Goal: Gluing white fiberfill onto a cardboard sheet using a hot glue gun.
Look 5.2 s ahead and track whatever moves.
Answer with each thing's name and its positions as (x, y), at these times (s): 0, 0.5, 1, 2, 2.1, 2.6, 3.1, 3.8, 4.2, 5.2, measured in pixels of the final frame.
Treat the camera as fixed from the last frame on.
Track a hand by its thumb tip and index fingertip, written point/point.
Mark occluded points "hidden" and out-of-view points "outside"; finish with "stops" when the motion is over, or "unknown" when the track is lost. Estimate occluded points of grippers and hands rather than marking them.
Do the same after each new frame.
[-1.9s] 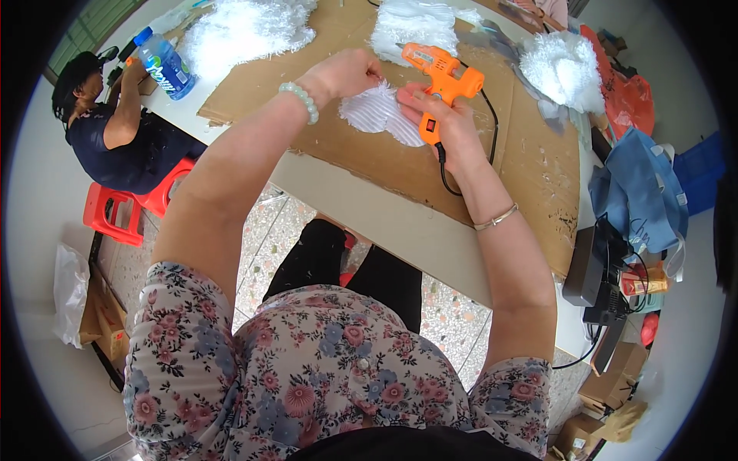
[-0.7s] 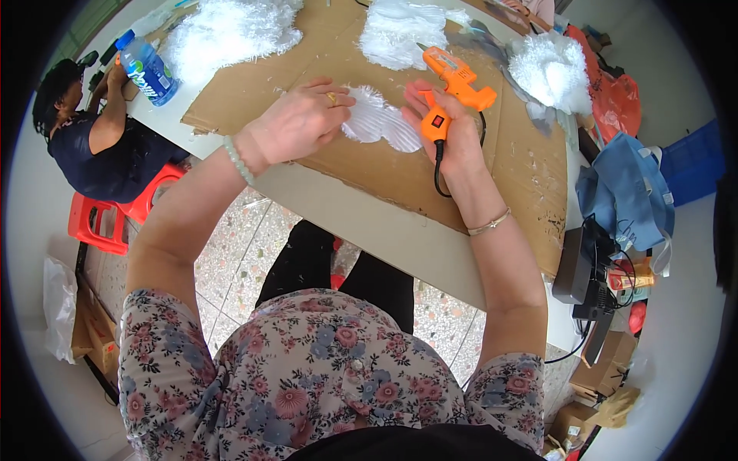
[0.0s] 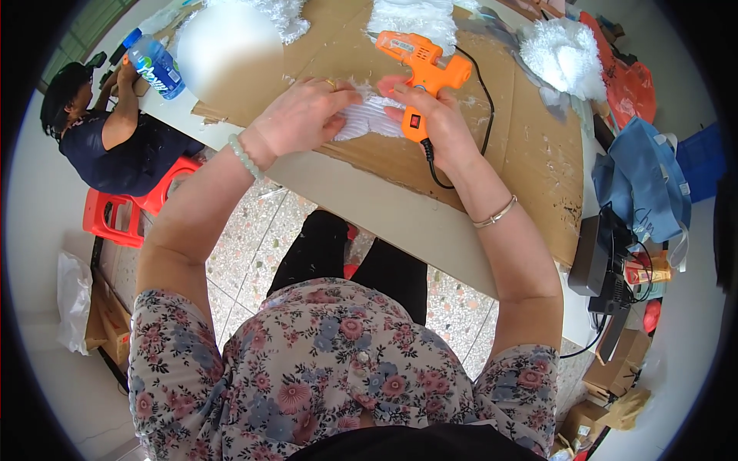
orange hot glue gun: (424, 73) (423, 76) (419, 71) (587, 221) (580, 251) (553, 258) (547, 257) (556, 252) stops
white ribbed fabric piece: (367, 116) (367, 102) stops
thin stack of translucent gray plastic cutouts: hidden hidden hidden hidden hidden (554, 106) (548, 100) (519, 146) (523, 141) (527, 139)
left hand: (339, 118)/(353, 99) (306, 71)/(315, 56) (349, 132)/(368, 105) (425, 39)/(431, 38) (477, 73)/(487, 66) (542, 104)/(551, 97) (526, 105)/(539, 104) (504, 149)/(500, 132) (511, 143)/(534, 107) (531, 114)/(520, 107)
right hand: (400, 87)/(396, 80) (400, 92)/(395, 88) (395, 90)/(388, 85) (573, 206)/(563, 183) (568, 232)/(558, 206) (511, 259)/(522, 219) (507, 258)/(515, 217) (520, 249)/(525, 214) stops

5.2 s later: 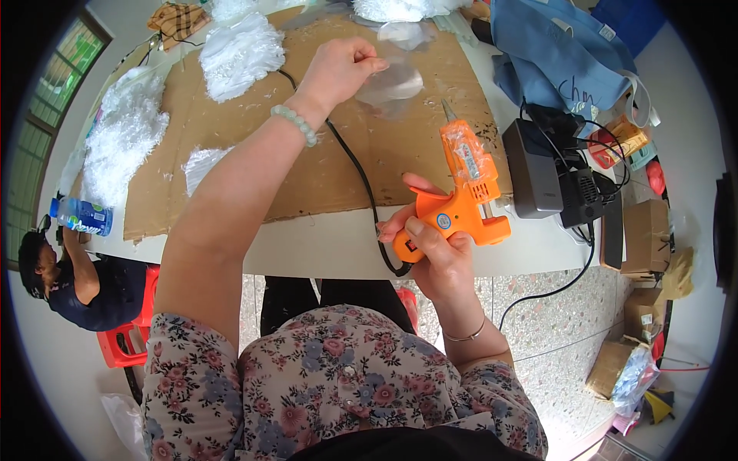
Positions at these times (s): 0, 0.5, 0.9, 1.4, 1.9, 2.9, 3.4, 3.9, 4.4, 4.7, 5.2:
orange hot glue gun: (465, 196) (467, 198) (466, 198) (468, 200) (467, 190) (457, 165) (273, 93) (287, 94) (287, 96) (287, 96) (278, 94)
clear plastic cutout: (391, 78) (389, 77) (387, 68) hidden hidden (218, 176) (218, 174) (220, 170) stops
left hand: (383, 66)/(371, 66) (377, 66)/(369, 63) (374, 54)/(370, 57) (186, 81)/(197, 62) (193, 205)/(194, 185) (216, 205)/(221, 185) (223, 209)/(225, 188) (216, 204)/(220, 183) (213, 197)/(217, 175) (218, 197)/(224, 177) (223, 196)/(229, 179)
right hand: (414, 222)/(409, 178) (415, 223)/(409, 178) (414, 226)/(409, 181) (417, 222)/(416, 178) (426, 213)/(426, 174) (411, 197)/(412, 149) (257, 131)/(257, 120) (269, 120)/(266, 114) (268, 123)/(264, 115) (268, 122)/(265, 114) (261, 124)/(255, 113)

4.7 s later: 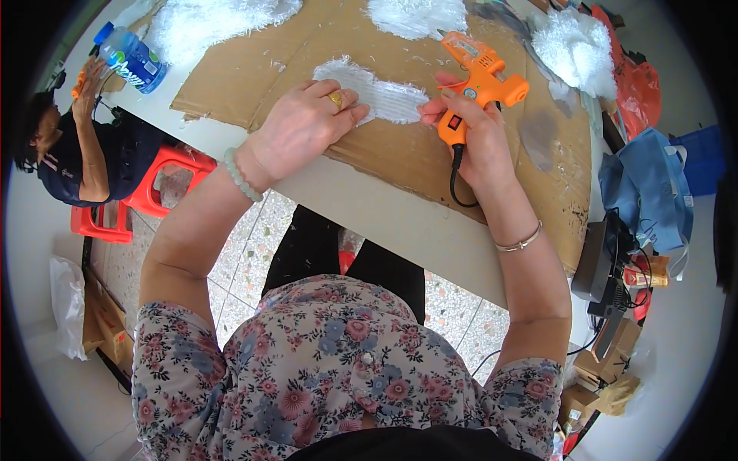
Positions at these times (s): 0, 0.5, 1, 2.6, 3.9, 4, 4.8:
orange hot glue gun: (480, 83) (480, 78) (463, 72) (492, 58) (495, 105) (496, 103) (471, 93)
left hand: (339, 124)/(359, 107) (343, 125)/(359, 112) (346, 122)/(356, 107) (368, 139)/(374, 108) (370, 152)/(370, 113) stops
right hand: (450, 92)/(440, 79) (450, 90)/(437, 72) (431, 88)/(421, 74) (457, 76)/(443, 58) (486, 138)/(490, 134) (485, 136)/(492, 133) (468, 126)/(480, 121)

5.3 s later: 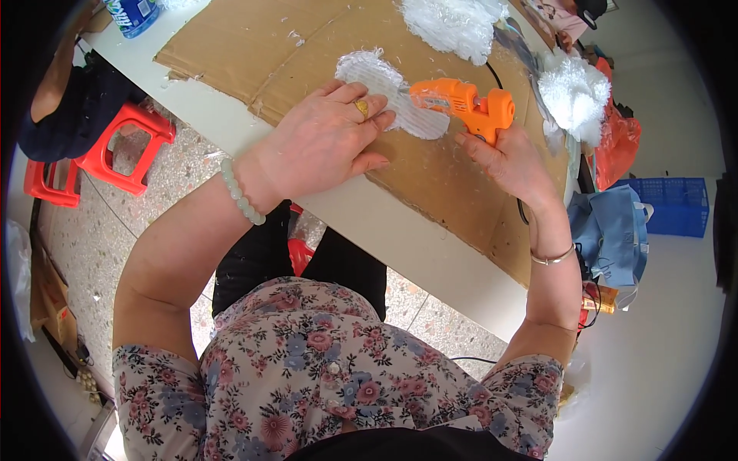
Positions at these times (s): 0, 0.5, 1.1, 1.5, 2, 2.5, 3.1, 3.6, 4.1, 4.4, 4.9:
orange hot glue gun: (470, 107) (473, 99) (457, 89) (447, 79) (434, 68) (444, 71) (431, 68) (443, 69) (494, 80) (479, 68) (445, 74)
right hand: (461, 140)/(474, 137) (465, 130)/(468, 118) (452, 124)/(462, 118) (440, 108)/(457, 115) (428, 103)/(443, 100) (440, 108)/(446, 106) (423, 102)/(436, 104) (437, 103)/(450, 101) (477, 109)/(476, 109) (461, 87)/(453, 80) (429, 100)/(422, 90)

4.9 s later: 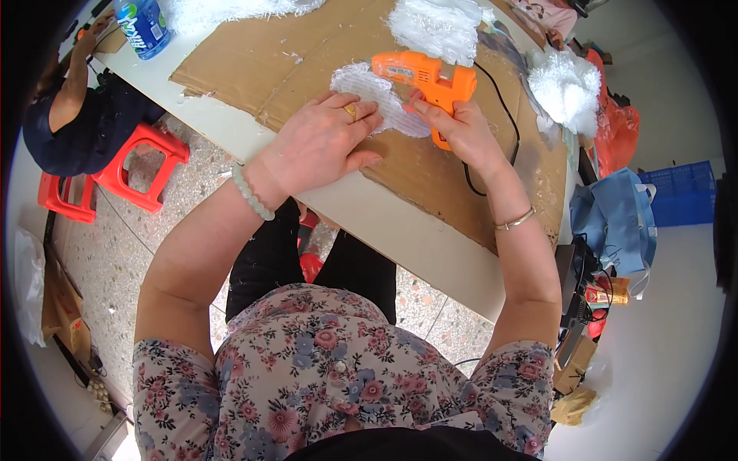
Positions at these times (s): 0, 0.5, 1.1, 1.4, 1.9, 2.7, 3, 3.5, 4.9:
orange hot glue gun: (431, 80) (457, 82) (433, 69) (413, 57) (407, 52) (384, 46) (383, 50) (424, 45) (420, 79)
right hand: (419, 105)/(413, 97) (442, 103)/(436, 91) (414, 91)/(410, 82) (396, 78)/(395, 72) (391, 78)/(387, 73) (368, 69)/(369, 65) (370, 76)/(368, 70) (410, 68)/(404, 63) (413, 105)/(423, 105)

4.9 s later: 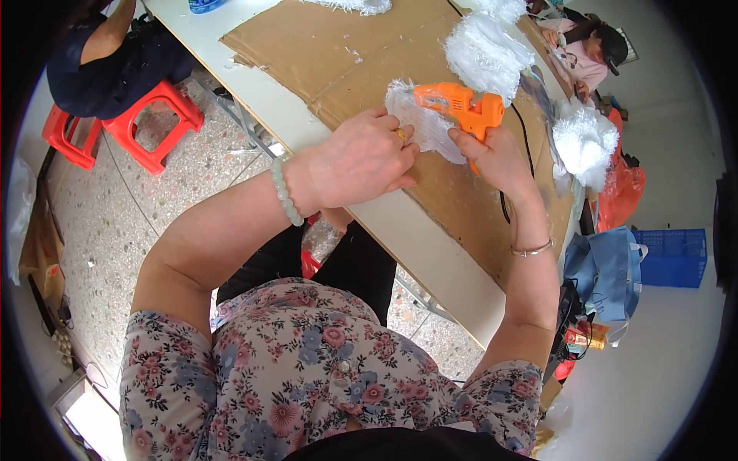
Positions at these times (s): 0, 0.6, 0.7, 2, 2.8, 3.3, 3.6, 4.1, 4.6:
orange hot glue gun: (466, 108) (459, 115) (458, 115) (459, 120) (489, 111) (478, 120) (480, 119) (472, 114) (472, 115)
left hand: (406, 178)/(403, 151) (401, 176)/(406, 147) (401, 176)/(406, 148) (401, 174)/(406, 148) (400, 174)/(405, 146) (396, 164)/(402, 142) (372, 79)/(373, 73) (376, 70)/(380, 74) (394, 84)/(393, 82)
right hand: (454, 131)/(462, 133) (449, 143)/(452, 142) (449, 145)/(453, 143) (452, 151)/(457, 147) (470, 126)/(463, 128) (461, 129)/(449, 126) (460, 127)/(447, 125) (450, 122)/(439, 123) (451, 123)/(438, 120)

